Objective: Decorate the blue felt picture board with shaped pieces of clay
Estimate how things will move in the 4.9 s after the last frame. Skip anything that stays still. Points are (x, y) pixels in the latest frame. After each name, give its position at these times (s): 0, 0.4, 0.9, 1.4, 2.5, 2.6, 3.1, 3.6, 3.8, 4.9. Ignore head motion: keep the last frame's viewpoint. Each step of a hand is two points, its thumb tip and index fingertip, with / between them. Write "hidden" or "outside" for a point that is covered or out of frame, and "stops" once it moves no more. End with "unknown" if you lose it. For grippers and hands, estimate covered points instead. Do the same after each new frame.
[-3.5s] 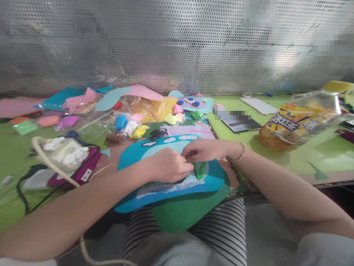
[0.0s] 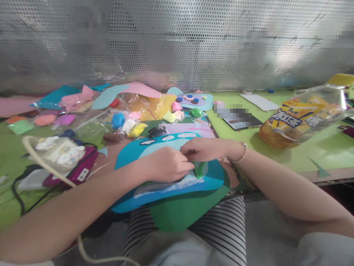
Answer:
black clay in clear wrapper: (157, 131) (157, 131) (157, 131) (157, 131) (157, 131) (157, 131) (157, 131) (158, 129) (159, 129) (175, 129)
left hand: (189, 171)/(188, 171) (188, 172)/(189, 170) (189, 172)/(190, 170) (188, 170)/(181, 170) (188, 172)/(181, 173) (187, 172)/(179, 174) (185, 159)/(179, 161) (169, 137)/(167, 134) (161, 133)/(158, 129) (174, 135)/(175, 131)
right hand: (190, 158)/(190, 163) (190, 159)/(189, 163) (189, 159)/(188, 164) (189, 158)/(183, 163) (188, 158)/(183, 162) (188, 158)/(183, 162) (189, 157)/(185, 161) (186, 144)/(183, 147) (187, 138)/(183, 139) (186, 131)/(182, 129)

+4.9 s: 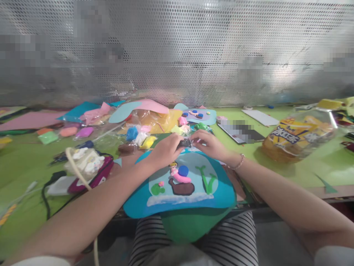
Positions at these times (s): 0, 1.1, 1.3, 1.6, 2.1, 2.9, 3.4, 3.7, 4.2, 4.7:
blue felt picture board: (183, 180) (183, 180) (183, 180) (183, 180) (183, 180) (183, 183) (184, 183) (179, 172) stops
black clay in clear wrapper: (184, 143) (183, 144) (182, 141) (170, 143) (160, 140) stops
left hand: (183, 148)/(184, 144) (183, 148)/(182, 144) (181, 146)/(180, 142) (169, 144)/(170, 141) (169, 147)/(172, 147) (179, 150)/(174, 155) (174, 148)/(170, 153) (172, 145)/(170, 147) (175, 146)/(171, 147) (172, 144)/(173, 146)
right hand: (193, 144)/(190, 143) (195, 141)/(194, 141) (196, 137)/(199, 140) (196, 139)/(197, 142) (201, 142)/(198, 144) (198, 151)/(194, 153) (198, 150)/(193, 151) (195, 148)/(191, 148) (191, 149)/(190, 148) (191, 147)/(188, 142)

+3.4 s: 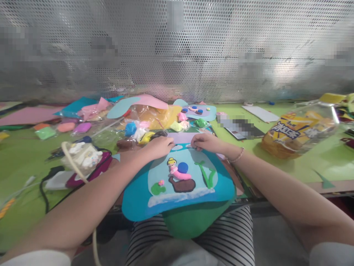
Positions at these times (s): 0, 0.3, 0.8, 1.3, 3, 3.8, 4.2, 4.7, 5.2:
blue felt picture board: (182, 178) (177, 167) stops
left hand: (173, 144)/(169, 149) (171, 141)/(169, 142) (174, 141)/(170, 142) (171, 140)/(172, 142) (198, 165)/(207, 145) (186, 148)/(191, 125) (186, 145)/(190, 123) (189, 150)/(193, 128) (194, 158)/(199, 132)
right hand: (197, 146)/(193, 147) (195, 143)/(190, 143) (190, 145)/(190, 144) (190, 142)/(187, 138) (183, 156)/(179, 156) (200, 122)/(177, 142) (197, 122)/(175, 139) (201, 121)/(177, 137) (201, 122)/(176, 137)

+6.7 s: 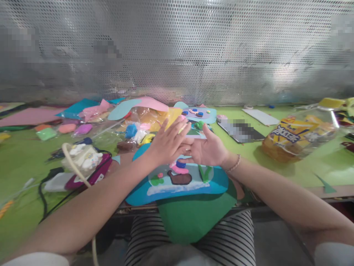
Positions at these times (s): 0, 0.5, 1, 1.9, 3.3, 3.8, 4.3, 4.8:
blue felt picture board: (179, 171) (179, 171) (179, 171) (179, 171) (179, 171) (179, 171) (186, 183) (189, 191)
small black clay strip: hidden hidden hidden (184, 145) (188, 145) (187, 144) (184, 148) (180, 152)
left hand: (189, 149)/(192, 126) (190, 150)/(192, 126) (188, 147)/(192, 125) (180, 139)/(185, 134) (186, 149)/(188, 148) (172, 143)/(176, 142) (173, 148)/(178, 145) (177, 154)/(181, 150)
right hand: (200, 124)/(177, 141) (199, 125)/(175, 142) (197, 125)/(175, 141) (184, 142)/(180, 143) (190, 143)/(190, 142) (188, 145)/(187, 144) (187, 148)/(185, 147) (183, 154)/(181, 153)

